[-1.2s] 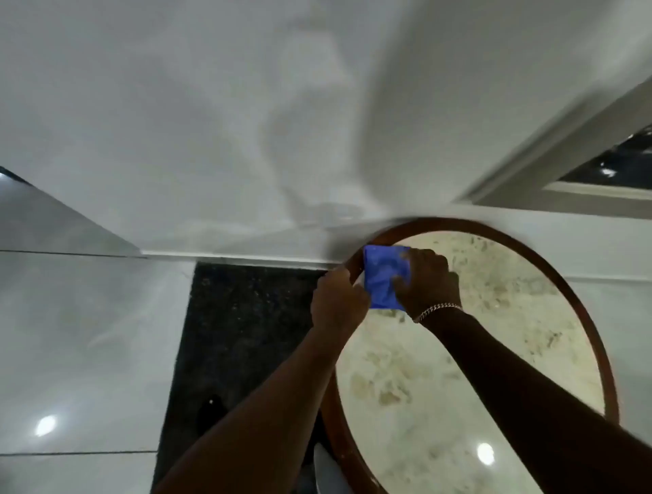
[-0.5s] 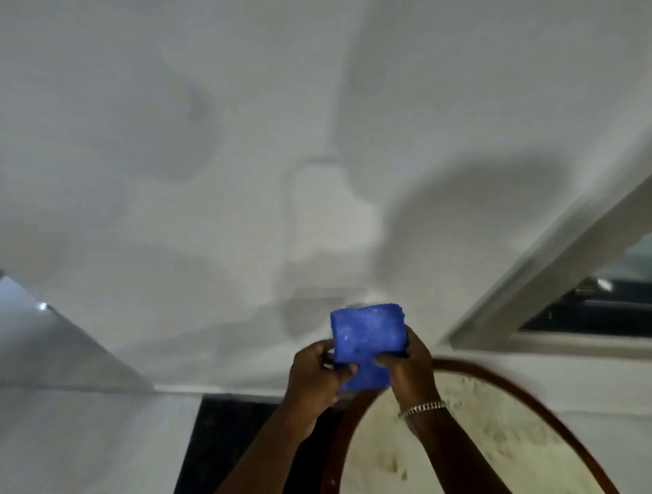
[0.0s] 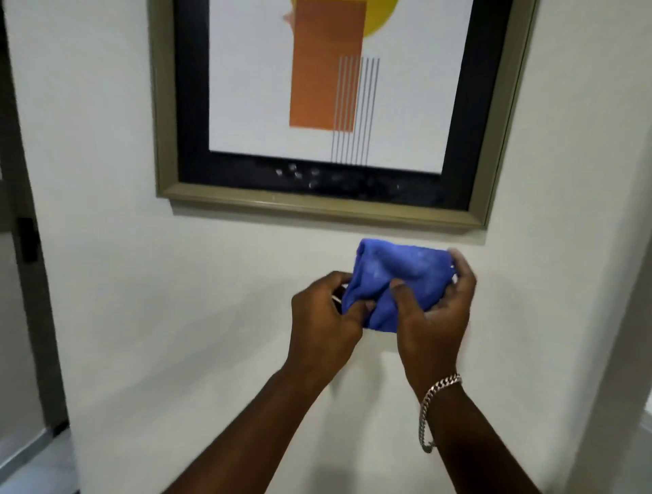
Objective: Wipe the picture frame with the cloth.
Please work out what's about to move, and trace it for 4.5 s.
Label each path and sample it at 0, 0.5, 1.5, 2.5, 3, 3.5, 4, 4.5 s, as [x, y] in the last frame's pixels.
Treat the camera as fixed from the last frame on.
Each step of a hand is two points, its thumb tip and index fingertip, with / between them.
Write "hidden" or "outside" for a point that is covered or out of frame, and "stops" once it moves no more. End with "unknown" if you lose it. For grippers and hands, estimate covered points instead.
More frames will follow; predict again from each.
blue cloth: [397, 283] [403, 209] [359, 209] [340, 198] [319, 202] [305, 201] [300, 205] [286, 200]
left hand: [367, 300]/[361, 298] [296, 128]/[295, 84] [297, 122]/[300, 45] [290, 119]/[283, 40] [288, 118]/[276, 39] [286, 117]/[273, 38] stops
right hand: [396, 282]/[446, 248] [401, 201]/[409, 181] [332, 208]/[353, 183] [309, 202]/[332, 177] [289, 203]/[308, 177] [273, 202]/[292, 176] [261, 204]/[282, 177] [253, 201]/[270, 179]

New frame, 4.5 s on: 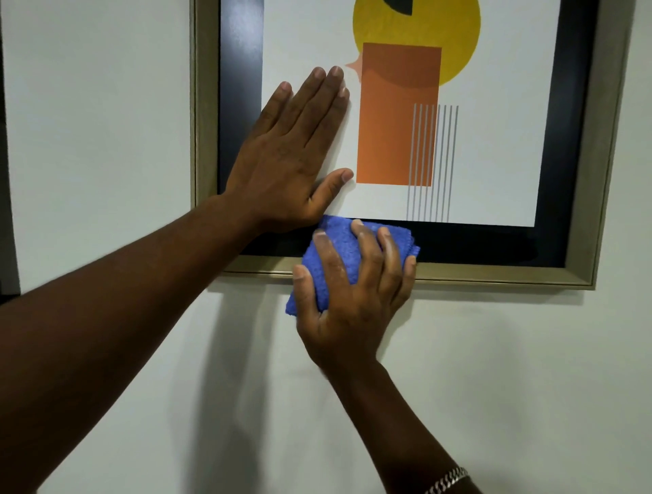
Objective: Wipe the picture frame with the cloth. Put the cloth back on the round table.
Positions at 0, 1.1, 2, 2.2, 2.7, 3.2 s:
blue cloth: [352, 265] [320, 274] [455, 291] [483, 293] outside outside
left hand: [346, 166]/[340, 85] [344, 166]/[344, 88] [438, 284]/[416, 234] [456, 291]/[443, 268] outside outside
right hand: [312, 268]/[330, 240] [283, 270]/[296, 247] [457, 296]/[455, 249] [475, 301]/[518, 231] outside outside

